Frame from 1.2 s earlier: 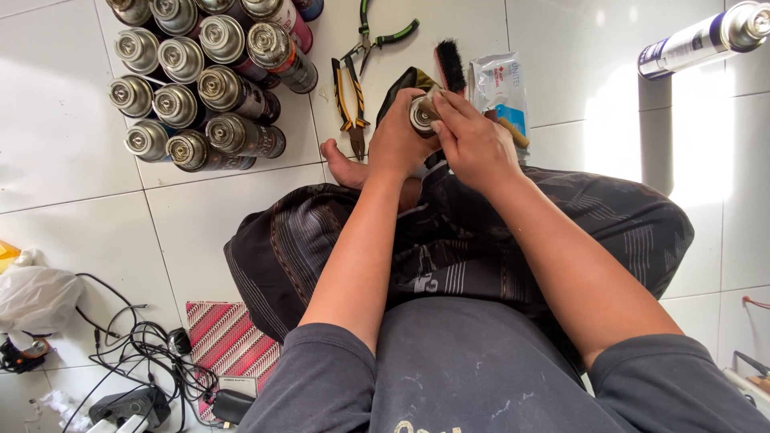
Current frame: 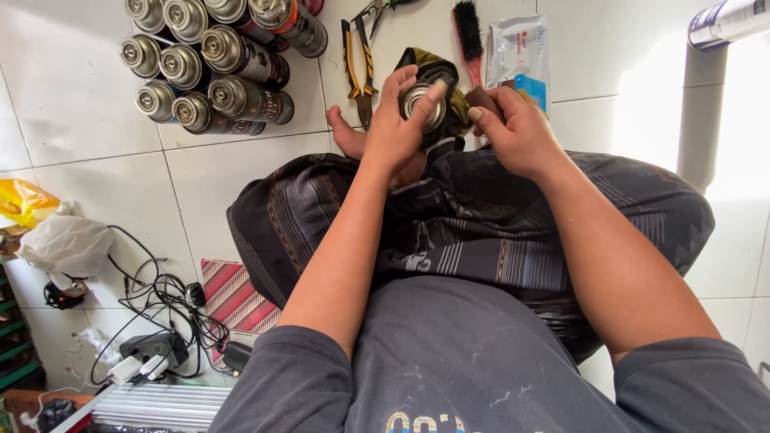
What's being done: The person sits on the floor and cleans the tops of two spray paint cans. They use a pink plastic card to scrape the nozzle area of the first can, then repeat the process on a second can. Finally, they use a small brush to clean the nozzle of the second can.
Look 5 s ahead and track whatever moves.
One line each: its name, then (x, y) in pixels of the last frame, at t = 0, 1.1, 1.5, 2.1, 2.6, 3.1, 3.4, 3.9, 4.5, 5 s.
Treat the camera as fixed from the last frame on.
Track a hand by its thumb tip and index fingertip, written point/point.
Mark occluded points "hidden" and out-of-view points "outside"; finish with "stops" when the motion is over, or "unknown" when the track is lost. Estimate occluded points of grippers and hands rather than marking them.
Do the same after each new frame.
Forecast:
folded brown sandpaper piece: (481, 103) (450, 100) (448, 100) (444, 98) (445, 104) (446, 105) (446, 105) (445, 115) (449, 106) (443, 114)
left hand: (436, 89)/(416, 68) (408, 39)/(435, 90) (407, 38)/(436, 90) (404, 38)/(434, 90) (404, 39)/(436, 91) (405, 40)/(437, 92) (405, 38)/(437, 89) (406, 39)/(436, 89) (388, 42)/(428, 85) (404, 51)/(441, 91)
right hand: (474, 110)/(475, 112) (451, 104)/(443, 113) (449, 107)/(438, 99) (446, 111)/(436, 91) (446, 117)/(440, 98) (447, 118)/(443, 104) (446, 119)/(442, 100) (445, 128)/(442, 112) (442, 116)/(447, 107) (443, 128)/(437, 101)

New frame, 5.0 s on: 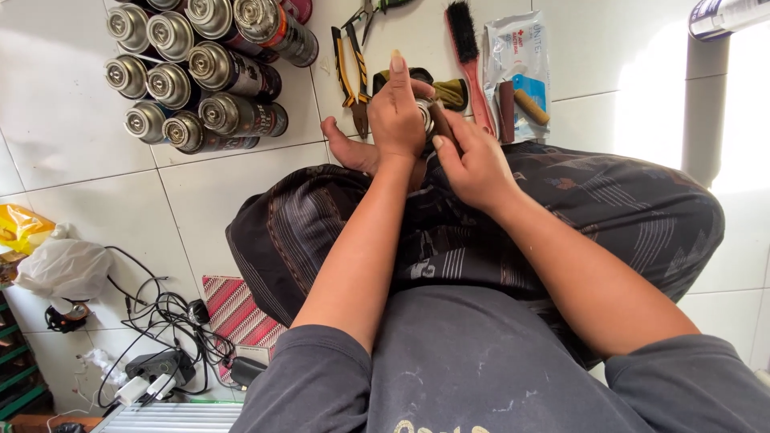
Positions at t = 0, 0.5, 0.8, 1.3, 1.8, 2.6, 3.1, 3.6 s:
folded brown sandpaper piece: (440, 121) (437, 109) (439, 112) (435, 113) (459, 109) (437, 122) (449, 116) (433, 120)
left hand: (398, 61)/(438, 99) (399, 67)/(435, 97) (400, 68)/(434, 98) (398, 66)/(428, 95) (398, 65)/(429, 97) (393, 75)/(428, 91) (443, 127)/(427, 90) (435, 127)/(424, 92)
right hand: (441, 137)/(434, 109) (442, 126)/(430, 101) (446, 131)/(432, 103) (444, 137)/(436, 103) (457, 119)/(462, 115) (439, 127)/(427, 111) (445, 125)/(440, 109) (444, 128)/(430, 109)

